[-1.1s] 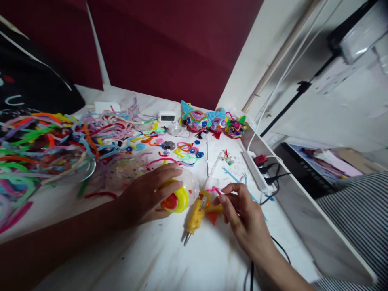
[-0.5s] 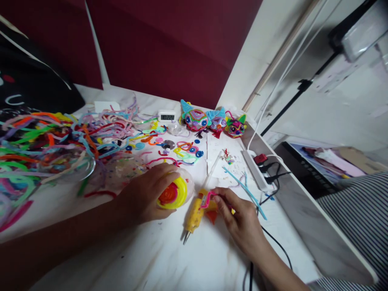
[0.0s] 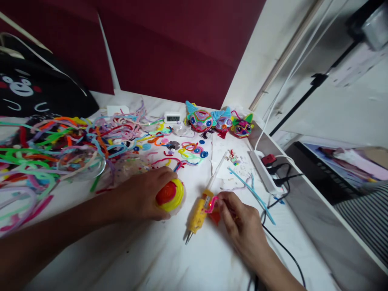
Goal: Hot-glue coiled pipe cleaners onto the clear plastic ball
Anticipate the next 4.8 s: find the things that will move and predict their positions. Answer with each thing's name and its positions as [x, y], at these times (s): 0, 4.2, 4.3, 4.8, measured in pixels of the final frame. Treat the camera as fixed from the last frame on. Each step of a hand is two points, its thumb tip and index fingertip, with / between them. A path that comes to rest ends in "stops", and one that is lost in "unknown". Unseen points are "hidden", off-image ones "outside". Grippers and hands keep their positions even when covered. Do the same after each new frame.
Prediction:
hot pink pipe cleaner: [212, 203] [196, 213] [196, 209] [207, 187]
left hand: [166, 211]/[176, 181] [165, 220]/[162, 226] [163, 217]/[161, 224] [153, 192]/[155, 188]
right hand: [220, 201]/[215, 203] [226, 212]/[222, 216] [226, 212]/[222, 216] [233, 204]/[232, 209]

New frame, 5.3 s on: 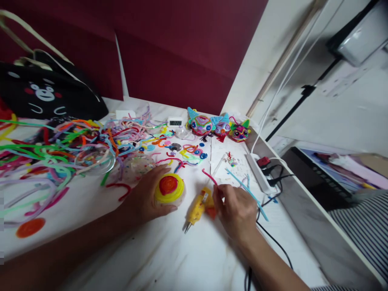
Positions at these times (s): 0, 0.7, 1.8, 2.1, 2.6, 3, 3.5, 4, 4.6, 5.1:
clear plastic ball with red and yellow coils: [170, 190] [170, 189] [169, 186] [166, 181] [171, 190] [171, 191] stops
hot pink pipe cleaner: [212, 179] [189, 176] stops
yellow hot glue gun: [200, 207] [200, 207] [201, 198] [207, 181] [221, 184] [220, 195] [218, 207] [214, 209] stops
left hand: [174, 204]/[170, 170] [174, 201]/[169, 171] [170, 202]/[163, 167] [169, 196]/[160, 164] [171, 205]/[167, 175] [171, 204]/[172, 176] [170, 206]/[175, 179] [168, 204]/[175, 179] [169, 205]/[177, 182] [169, 206]/[176, 184]
right hand: [218, 188]/[217, 198] [222, 196]/[218, 196] [222, 205]/[213, 199] [228, 194]/[221, 181] [224, 198]/[228, 190] unknown

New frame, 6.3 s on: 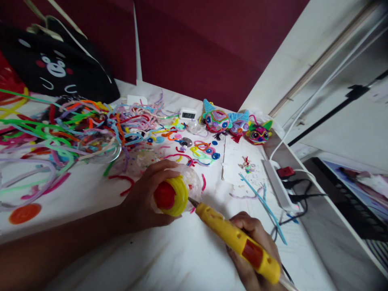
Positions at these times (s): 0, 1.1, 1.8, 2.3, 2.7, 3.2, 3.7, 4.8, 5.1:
hot pink pipe cleaner: [204, 185] [204, 185] [204, 185] [196, 203] [215, 205] [181, 200] [182, 198] [185, 203] [184, 199]
yellow hot glue gun: [238, 240] [261, 237] [206, 240] [186, 248] stops
left hand: [177, 204]/[178, 175] [177, 205]/[179, 175] [178, 200]/[174, 169] [178, 206]/[178, 177] [179, 207]/[180, 180] [177, 202]/[182, 184] [176, 205]/[184, 189] [177, 203]/[181, 185] [178, 205]/[178, 179]
right hand: [229, 238]/[230, 235] [241, 233]/[239, 225] [217, 244]/[226, 251] [206, 179]/[206, 182] [212, 179]/[210, 183] [198, 197]/[193, 204] [196, 196]/[193, 204] [197, 202]/[191, 200] [197, 203]/[189, 199]

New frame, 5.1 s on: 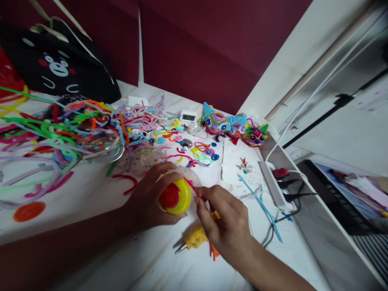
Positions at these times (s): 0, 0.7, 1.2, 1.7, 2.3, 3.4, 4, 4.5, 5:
hot pink pipe cleaner: [196, 192] [192, 201] [189, 198] [187, 199] [187, 198] [186, 203] stops
left hand: [180, 203]/[182, 178] [180, 198]/[180, 174] [180, 200]/[178, 174] [178, 199]/[178, 172] [180, 200]/[177, 172] [188, 216]/[178, 175] [187, 218]/[179, 176] [186, 215]/[176, 173] [186, 221]/[174, 173]
right hand: [200, 200]/[193, 196] [193, 209]/[186, 194] [190, 209]/[183, 195] [189, 207]/[182, 193] [191, 206]/[182, 193] [189, 205]/[184, 192] [188, 204]/[185, 194] [189, 203]/[207, 174] [179, 213]/[198, 177]

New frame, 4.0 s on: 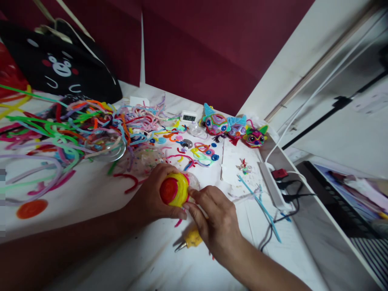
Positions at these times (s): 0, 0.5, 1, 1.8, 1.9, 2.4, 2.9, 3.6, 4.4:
clear plastic ball with red and yellow coils: [179, 189] [179, 187] [180, 190] [187, 193] [188, 199] [183, 220] [191, 222] [201, 199] [191, 185]
hot pink pipe cleaner: [188, 200] [187, 198] [188, 198] [198, 205] [197, 206] [199, 229] [212, 224] [210, 201] [202, 186]
left hand: [187, 217]/[179, 175] [187, 213]/[177, 172] [186, 220]/[175, 173] [177, 194]/[178, 172] [176, 193]/[178, 172] [183, 191]/[186, 182] [201, 212]/[188, 203] [205, 201]/[185, 188] [200, 185]/[175, 180]
right hand: [189, 203]/[185, 193] [189, 202]/[207, 173] [180, 211]/[198, 177] [195, 210]/[199, 175] [195, 209]/[197, 176] [195, 231]/[190, 183] [204, 229]/[200, 177] [213, 211]/[211, 169] [233, 184]/[226, 190]

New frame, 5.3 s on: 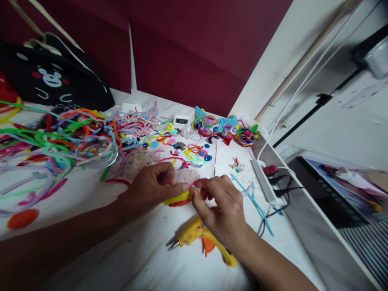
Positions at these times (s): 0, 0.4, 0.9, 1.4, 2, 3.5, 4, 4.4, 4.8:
clear plastic ball with red and yellow coils: [182, 186] [182, 186] [182, 188] [182, 190] [181, 192] [180, 193] stops
hot pink pipe cleaner: [193, 186] [191, 189] [192, 192] [193, 192] [191, 194] [191, 185] [193, 189] [188, 195] [189, 194]
left hand: [186, 184]/[165, 186] [188, 185]/[167, 186] [186, 186]/[166, 188] [187, 189]/[168, 190] [187, 191]/[168, 191] [184, 190]/[170, 190] stops
right hand: [193, 189]/[194, 193] [194, 189]/[195, 198] [195, 190]/[196, 199] [197, 192]/[195, 200] [195, 193]/[194, 201] [195, 190]/[191, 196] [193, 195]/[193, 206] [192, 192]/[193, 206] [192, 194]/[191, 202]

